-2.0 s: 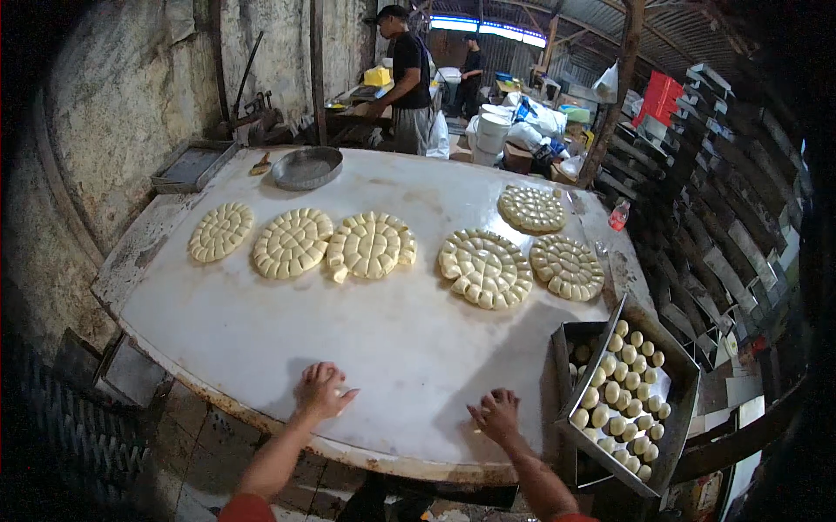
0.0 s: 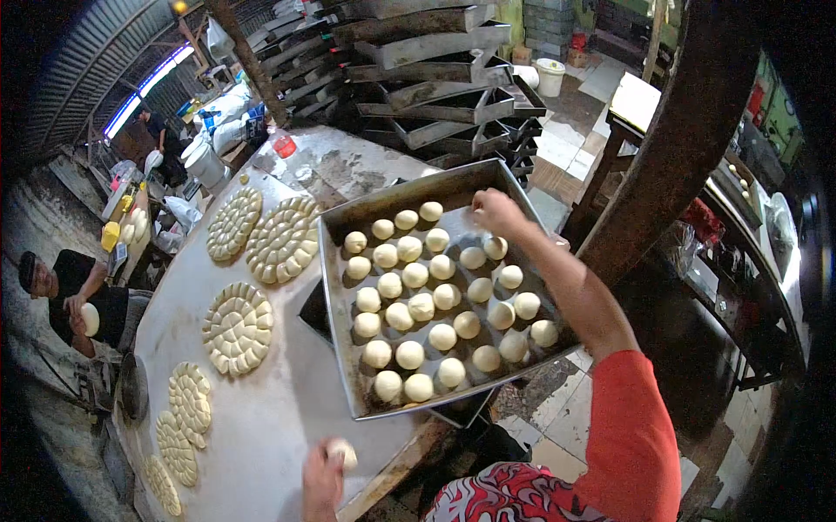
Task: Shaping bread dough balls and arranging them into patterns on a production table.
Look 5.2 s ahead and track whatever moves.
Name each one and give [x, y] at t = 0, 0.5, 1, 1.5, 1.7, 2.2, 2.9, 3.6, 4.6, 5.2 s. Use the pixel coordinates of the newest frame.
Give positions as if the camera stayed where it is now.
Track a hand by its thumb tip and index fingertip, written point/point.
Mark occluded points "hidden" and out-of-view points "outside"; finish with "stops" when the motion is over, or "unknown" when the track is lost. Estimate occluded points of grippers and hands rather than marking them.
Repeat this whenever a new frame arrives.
dough ball: [341, 454] [451, 232] hidden hidden hidden hidden hidden hidden hidden hidden
dough ball: hidden hidden hidden hidden [217, 406] [311, 473] [256, 437] outside [344, 462] hidden
dough ball: hidden hidden hidden hidden hidden hidden hidden outside [286, 521] [288, 505]
left hand: [338, 456]/[334, 444] [440, 241]/[432, 209] [297, 521]/[275, 520] [243, 509]/[231, 516] [243, 507]/[231, 513] [304, 486]/[287, 481] outside outside outside/[282, 518] [284, 496]/[280, 498]
right hand: [465, 217]/[471, 211] [524, 349]/[528, 313] [366, 478]/[358, 467] [209, 398]/[218, 389] [205, 395]/[205, 386] [319, 469]/[317, 464] [247, 425]/[247, 423] outside [330, 458]/[334, 452] [370, 421]/[375, 414]

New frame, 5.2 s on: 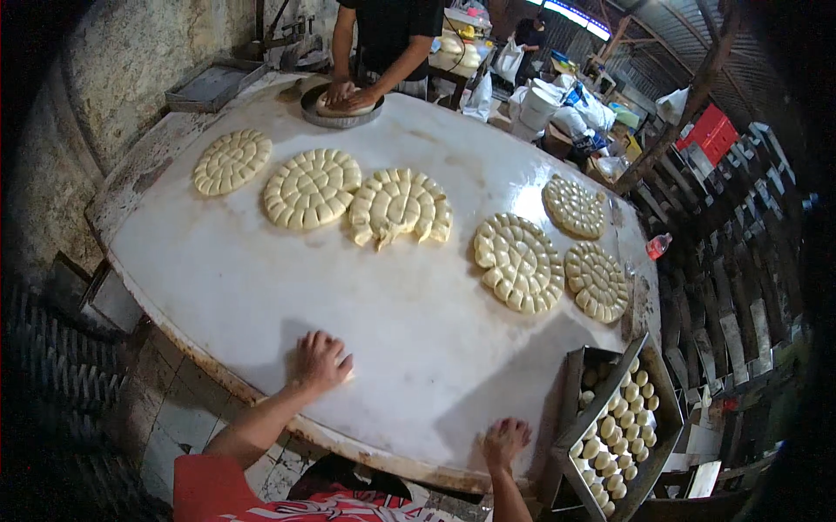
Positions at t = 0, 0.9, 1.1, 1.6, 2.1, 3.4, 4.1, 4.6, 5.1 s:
dough ball: [342, 372] hidden hidden hidden [640, 412] hidden hidden hidden [657, 411]
dough ball: hidden hidden hidden hidden hidden hidden [351, 400] [328, 369] [334, 342]
left hand: [354, 365]/[346, 359] [368, 333]/[362, 328] [393, 353]/[387, 348] [325, 365]/[320, 361] [631, 404]/[634, 393] [330, 279]/[318, 260] [349, 392]/[345, 382] [342, 369]/[338, 366] [352, 345]/[346, 340]
right hand: [486, 426]/[492, 427] [471, 416]/[474, 413] [432, 401]/[440, 394] [507, 473]/[508, 461] [664, 420]/[673, 417] [408, 227]/[416, 246] [470, 428]/[475, 419] [453, 440]/[462, 430] [474, 407]/[477, 406]

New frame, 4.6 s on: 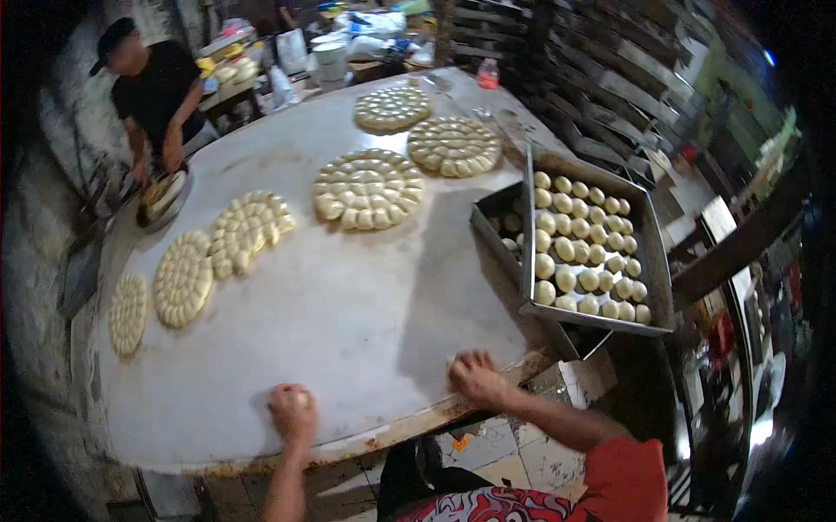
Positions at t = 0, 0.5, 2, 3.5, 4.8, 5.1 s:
dough ball: [299, 398] [287, 373] [649, 267] hidden hidden hidden
left hand: [309, 389]/[305, 389] [301, 364]/[295, 364] [645, 275]/[649, 252] [286, 282]/[256, 278] [301, 402]/[295, 403] [292, 355]/[283, 357]
right hand: [448, 372]/[448, 358] [438, 332]/[442, 328] [677, 349]/[681, 323] [292, 216]/[308, 215] [405, 397]/[405, 386] [404, 337]/[407, 335]

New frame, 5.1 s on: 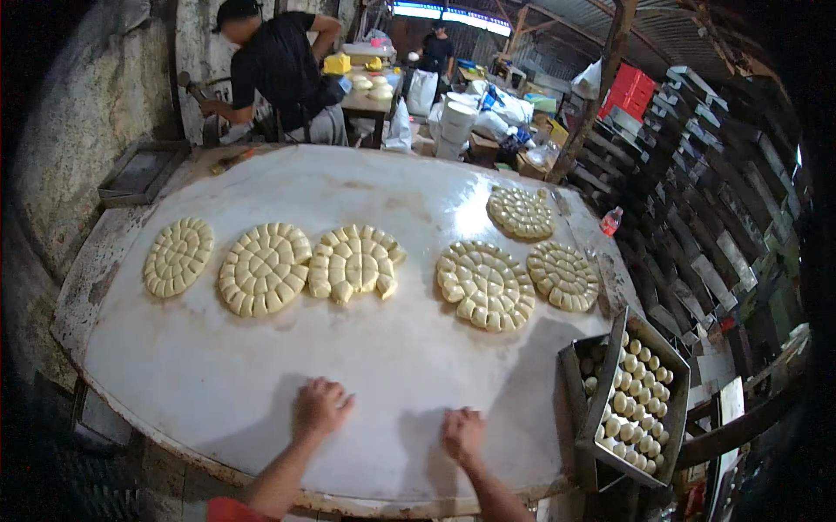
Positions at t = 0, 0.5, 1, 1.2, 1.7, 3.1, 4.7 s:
left hand: [351, 405]/[340, 402] [349, 415]/[341, 413] [305, 406]/[299, 405] [296, 416]/[289, 409] [613, 419]/[614, 410] [305, 368]/[274, 347] [371, 475]/[360, 470]
right hand: [454, 426]/[457, 425] [419, 446]/[421, 443] [453, 467]/[457, 458] [518, 492]/[511, 478] [662, 425]/[662, 421] [397, 259]/[408, 272] [426, 485]/[431, 478]

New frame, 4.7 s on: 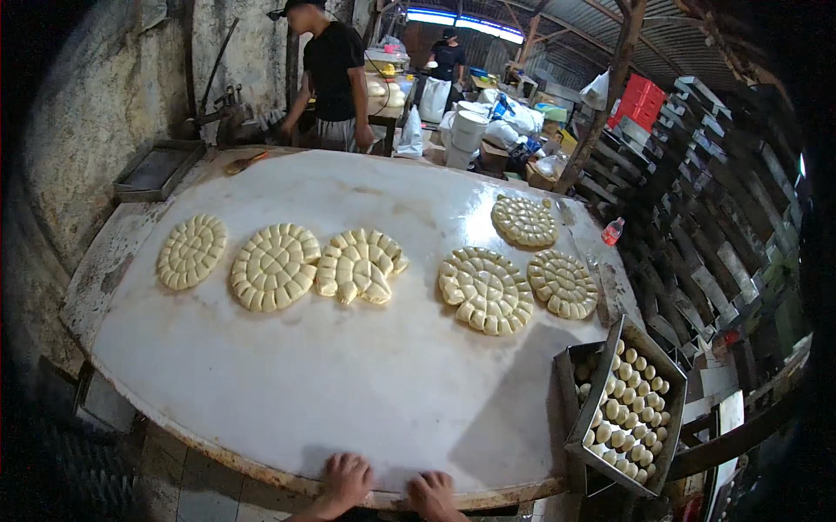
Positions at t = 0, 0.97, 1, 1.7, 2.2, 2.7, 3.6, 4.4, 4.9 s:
metal tray of dough balls: [630, 407] [630, 407] [630, 407] [630, 407] [630, 407] [630, 407] [632, 404] [618, 414] outside
dough ball: hidden hidden hidden [603, 478] [669, 402] [675, 386] hidden hidden hidden
dough ball: hidden [327, 401] [324, 392] [468, 414] [590, 409] hidden hidden hidden hidden
left hand: [363, 468]/[353, 462] [352, 408]/[348, 404] [344, 397]/[339, 393] [324, 437]/[317, 429] [592, 420]/[595, 397] [672, 385]/[676, 365] [566, 382]/[555, 377] [557, 436]/[554, 429] outside
right hand: [416, 481]/[421, 474] [458, 451]/[460, 445] [463, 439]/[467, 434] [619, 477]/[606, 466] [673, 402]/[679, 404] [635, 510]/[640, 505] [655, 456]/[654, 455] [643, 420]/[640, 420] outside/[610, 509]

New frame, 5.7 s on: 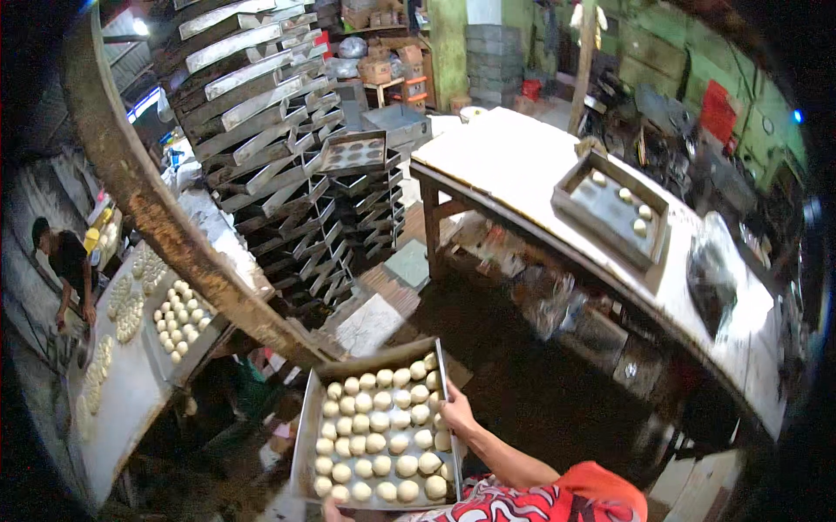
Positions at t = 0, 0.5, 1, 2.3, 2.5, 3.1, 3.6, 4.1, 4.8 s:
metal tray of dough balls: [379, 431] [462, 202] [458, 125] [387, 112] stops
metal tray of dough balls: [183, 324] [183, 324] [183, 324] [246, 280] [246, 270] [345, 213] [441, 149] [471, 189] [492, 261]
metal tray with dark circle marks: [354, 153] [354, 153] [354, 153] [354, 153] [354, 153] [354, 153] [354, 153] [354, 153] [322, 156]
left hand: [330, 486]/[335, 475] [413, 254]/[411, 250] [378, 235]/[383, 237] [301, 261]/[295, 262] [300, 292]/[301, 297] [289, 258]/[296, 261] [379, 138]/[385, 147] [351, 170]/[350, 168] [355, 183]/[356, 185]
right hand: [435, 401]/[443, 375] [543, 211]/[546, 196] [467, 170]/[480, 170] [284, 249]/[280, 235] [282, 232]/[276, 220] [393, 171]/[400, 156] [501, 181]/[509, 177] [465, 192]/[484, 203] [446, 207]/[443, 218]

